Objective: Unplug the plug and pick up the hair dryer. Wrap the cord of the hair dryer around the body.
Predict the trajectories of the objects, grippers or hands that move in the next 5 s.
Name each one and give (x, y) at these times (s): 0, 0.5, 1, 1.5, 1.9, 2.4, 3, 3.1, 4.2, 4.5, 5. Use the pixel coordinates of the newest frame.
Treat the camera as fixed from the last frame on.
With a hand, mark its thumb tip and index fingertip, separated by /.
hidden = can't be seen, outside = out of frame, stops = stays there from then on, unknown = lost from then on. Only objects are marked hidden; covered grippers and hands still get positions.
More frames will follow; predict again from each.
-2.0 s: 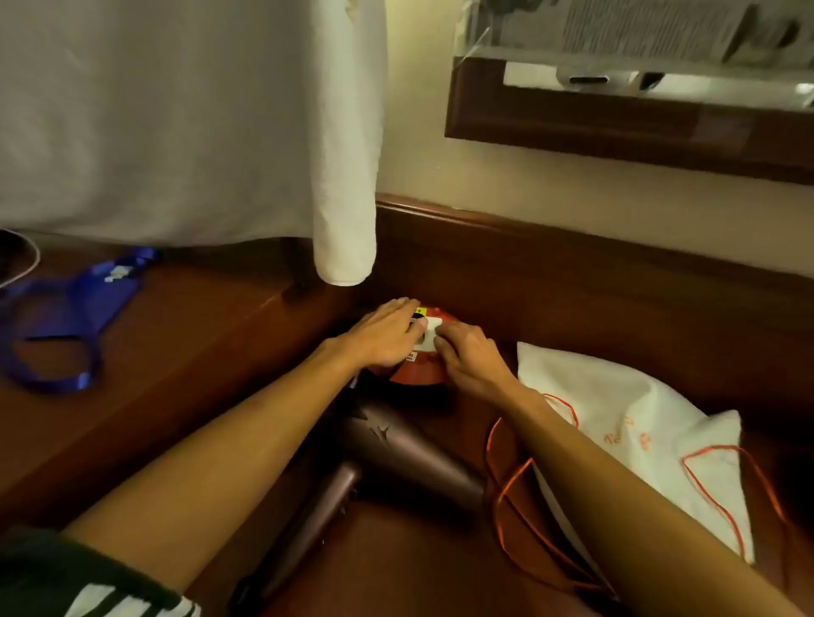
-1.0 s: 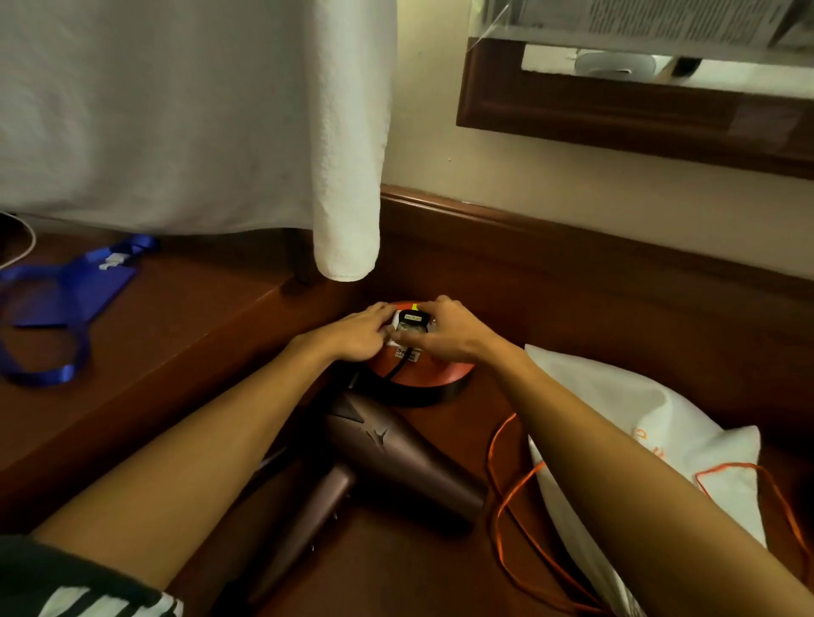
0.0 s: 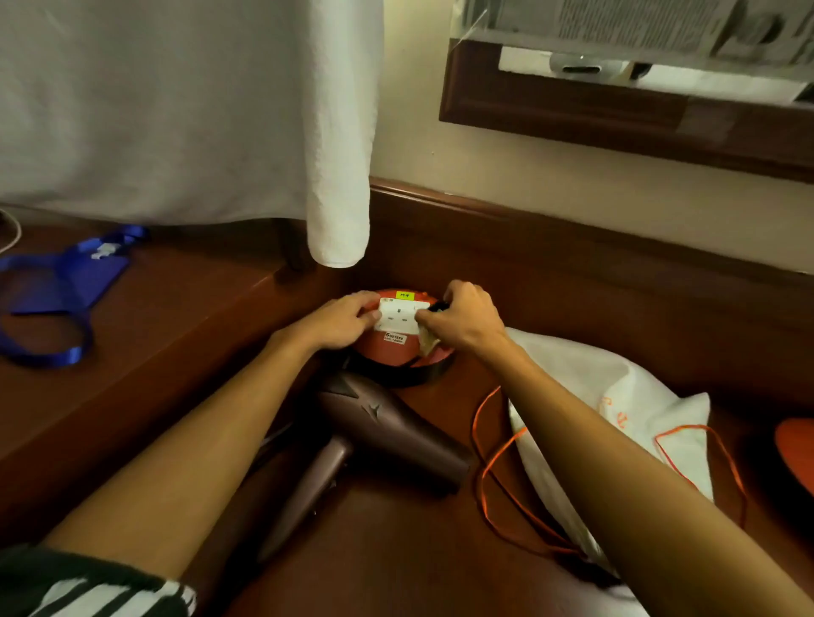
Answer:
metallic brown hair dryer: (379, 422) (378, 416) (366, 420) (415, 412) (605, 419) (811, 428) (812, 401) outside (577, 357) (571, 426) (526, 462)
left hand: (379, 311)/(377, 291) (350, 368)/(349, 350) (333, 482)/(306, 452) (394, 489)/(376, 475) (585, 484)/(566, 502) (784, 533)/(748, 473) (797, 480)/outside (788, 483)/(812, 535) (650, 408)/(593, 332) (653, 474)/(663, 295) (667, 449)/(619, 419)
right hand: (414, 314)/(441, 305) (447, 379)/(469, 386) (417, 484)/(438, 421) (497, 467)/(506, 419) (718, 534)/(803, 496) (805, 509)/(796, 513) (801, 477)/(753, 470) (791, 476)/(744, 470) (770, 474)/(756, 414) (786, 482)/(762, 430) outside

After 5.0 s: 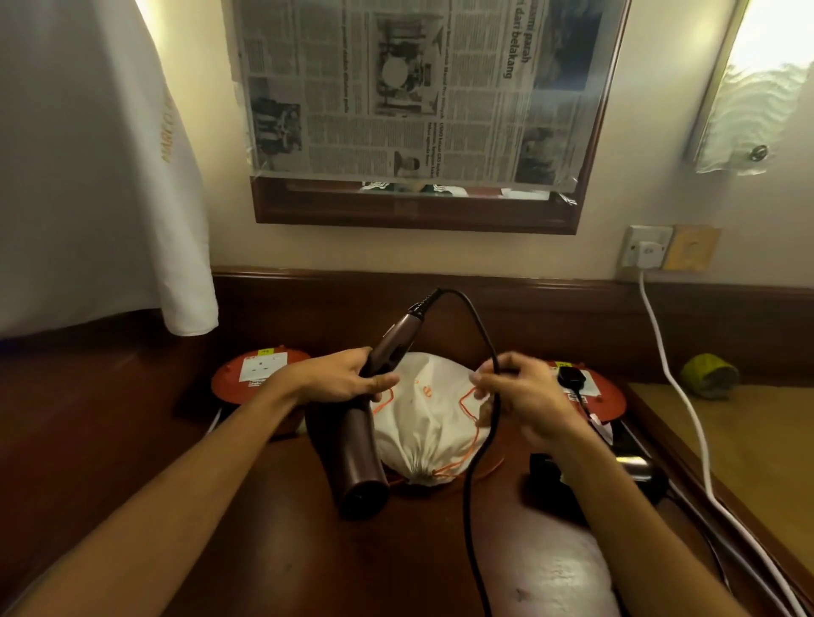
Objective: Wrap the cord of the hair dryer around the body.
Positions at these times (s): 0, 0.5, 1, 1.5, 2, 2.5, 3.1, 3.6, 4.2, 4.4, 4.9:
metallic brown hair dryer: (350, 426) (376, 443) (392, 432) (385, 455) (374, 469) (375, 460) (352, 488) (344, 505) (322, 502) (298, 505) (354, 498)
left hand: (401, 378)/(387, 376) (407, 355)/(408, 396) (419, 332)/(416, 383) (436, 382)/(419, 417) (423, 425)/(409, 430) (413, 399)/(407, 418) (410, 435)/(400, 443) (414, 455)/(402, 458) (406, 481)/(367, 472) (375, 474)/(364, 468) (374, 459)/(382, 447)
right hand: (470, 378)/(480, 372) (417, 395)/(402, 387) (428, 450)/(427, 449) (423, 397)/(425, 406) (414, 373)/(411, 405) (413, 405)/(416, 416) (441, 477)/(464, 496) (437, 474)/(450, 487) (411, 432)/(408, 448) (417, 477)/(409, 492) (405, 473)/(415, 503)

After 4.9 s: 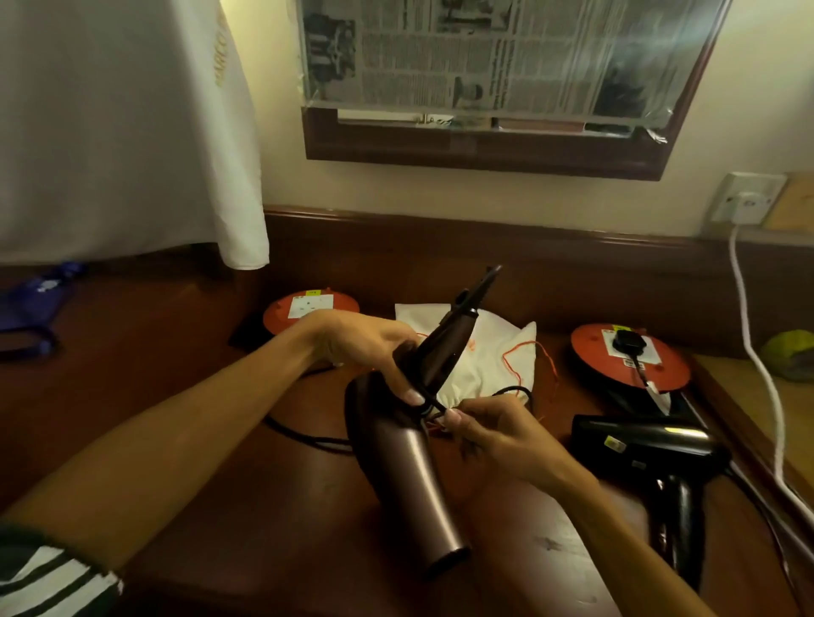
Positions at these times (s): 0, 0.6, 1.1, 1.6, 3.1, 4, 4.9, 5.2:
metallic brown hair dryer: (392, 433) (401, 445) (399, 436) (375, 421) (279, 421) (271, 435) (294, 423) (274, 445)
left hand: (413, 399)/(421, 389) (473, 433)/(451, 402) (473, 392)/(446, 379) (460, 392)/(474, 338) (388, 420)/(413, 404) (374, 427)/(405, 410) (384, 383)/(419, 340) (379, 441)/(431, 406)
right hand: (443, 414)/(451, 445) (474, 337)/(461, 364) (491, 318)/(482, 364) (466, 418)/(486, 462) (411, 485)/(440, 507) (425, 427)/(418, 430) (433, 390)/(423, 442) (424, 410)/(450, 420)

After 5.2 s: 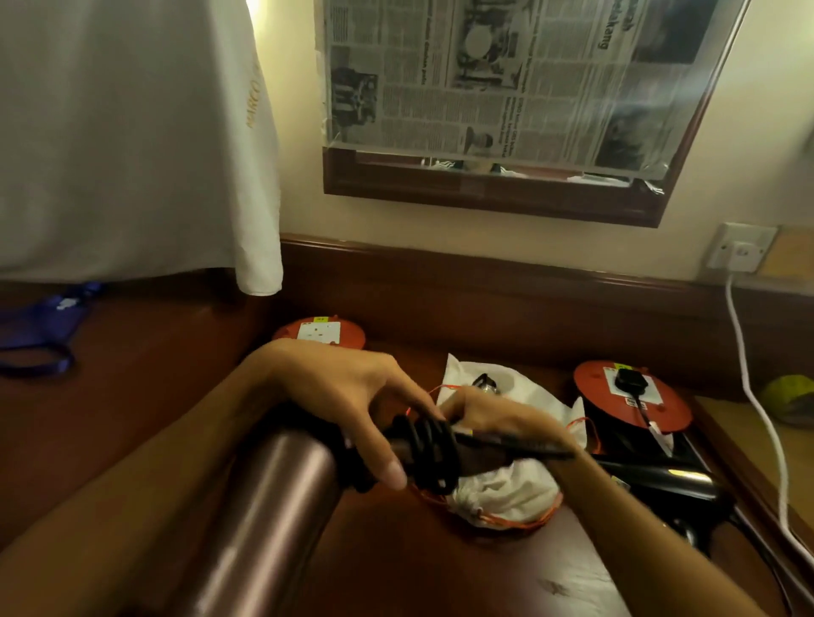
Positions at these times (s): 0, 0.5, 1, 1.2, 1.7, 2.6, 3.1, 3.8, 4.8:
metallic brown hair dryer: (290, 473) (301, 419) (316, 469) (341, 473) (347, 444) (368, 470) (376, 485) (375, 492) (381, 472)
left hand: (393, 472)/(442, 440) (376, 394)/(391, 370) (412, 471)/(425, 449) (407, 470)/(403, 441) (410, 400)/(440, 348) (435, 426)/(453, 356) (443, 408)/(455, 342) (434, 418)/(457, 356) (436, 422)/(442, 358)
right hand: (431, 443)/(457, 453) (424, 400)/(407, 409) (422, 414)/(441, 421) (424, 381)/(438, 385) (467, 412)/(478, 432) (498, 367)/(492, 350) (488, 380)/(496, 365) (477, 398)/(479, 393) (491, 378)/(491, 357)

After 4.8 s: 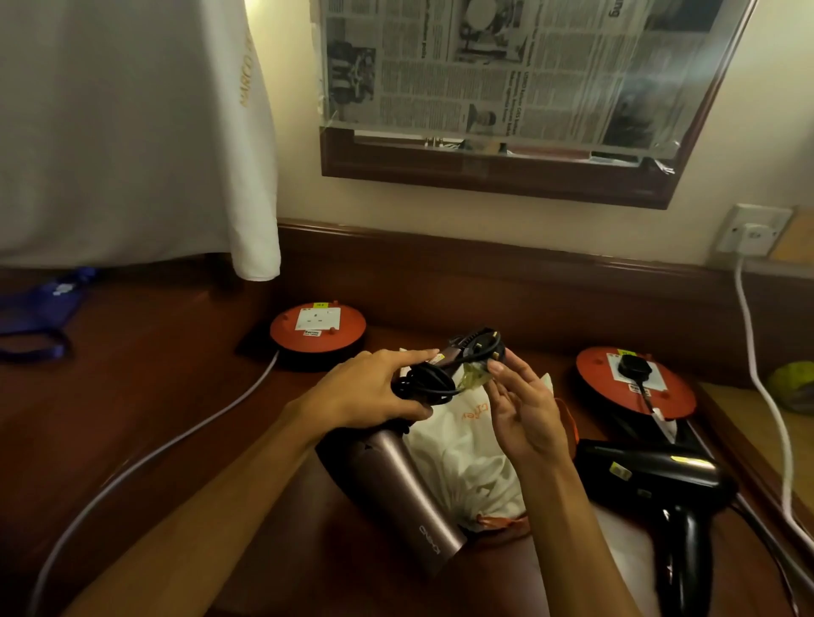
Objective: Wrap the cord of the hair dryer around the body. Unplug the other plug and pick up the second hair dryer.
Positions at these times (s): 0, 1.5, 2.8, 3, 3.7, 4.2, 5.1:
metallic brown hair dryer: (379, 458) (326, 458) (332, 389) (345, 389) (316, 392) stops
black hair dryer: (668, 481) (668, 481) (668, 481) (668, 481) (662, 479) (604, 462) (600, 469)
left hand: (435, 408)/(442, 343) (394, 441)/(418, 416) (301, 389)/(295, 359) (319, 385)/(320, 358) (592, 476)/(600, 455) (644, 478)/(647, 418) (630, 355)/(629, 348)
right hand: (491, 364)/(492, 343) (455, 405)/(455, 363) (283, 515)/(325, 454) (248, 511)/(311, 463) (662, 521)/(718, 511) (624, 528)/(643, 473) (663, 381)/(651, 365)

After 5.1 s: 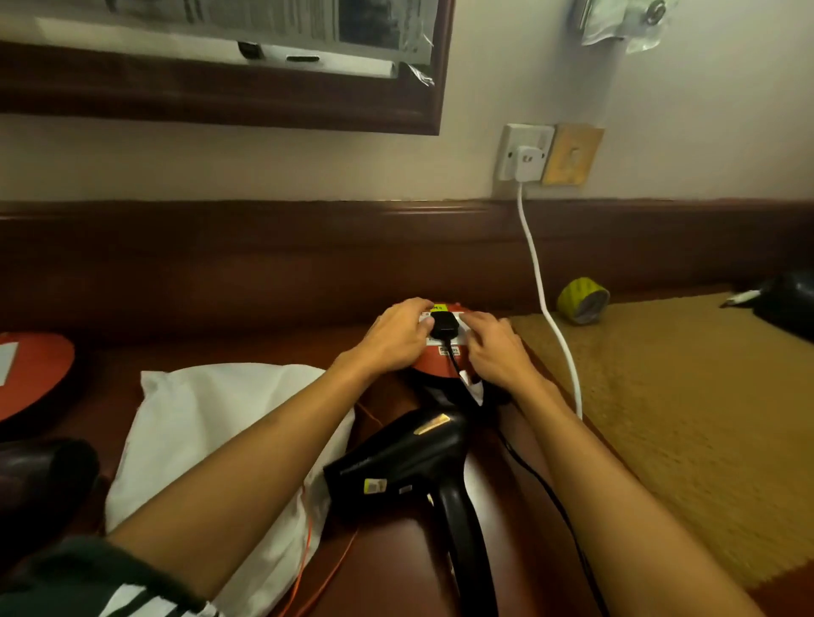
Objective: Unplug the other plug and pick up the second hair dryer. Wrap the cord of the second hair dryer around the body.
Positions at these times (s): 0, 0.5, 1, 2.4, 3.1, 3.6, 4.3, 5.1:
black hair dryer: (420, 458) (420, 458) (420, 458) (335, 376) (372, 509) (237, 393) (284, 493) (280, 506)
left hand: (432, 316)/(433, 306) (443, 337)/(435, 309) (439, 345)/(431, 307) (351, 359)/(330, 344) (377, 405)/(394, 388) (225, 280)/(229, 307) (335, 428)/(329, 462) (334, 465)/(316, 480)
right hand: (468, 335)/(456, 318) (458, 325)/(450, 316) (434, 299)/(454, 305) (528, 545)/(513, 545) (367, 174)/(356, 225) (363, 503)/(328, 520) (294, 440)/(315, 430) (308, 485)/(323, 502)

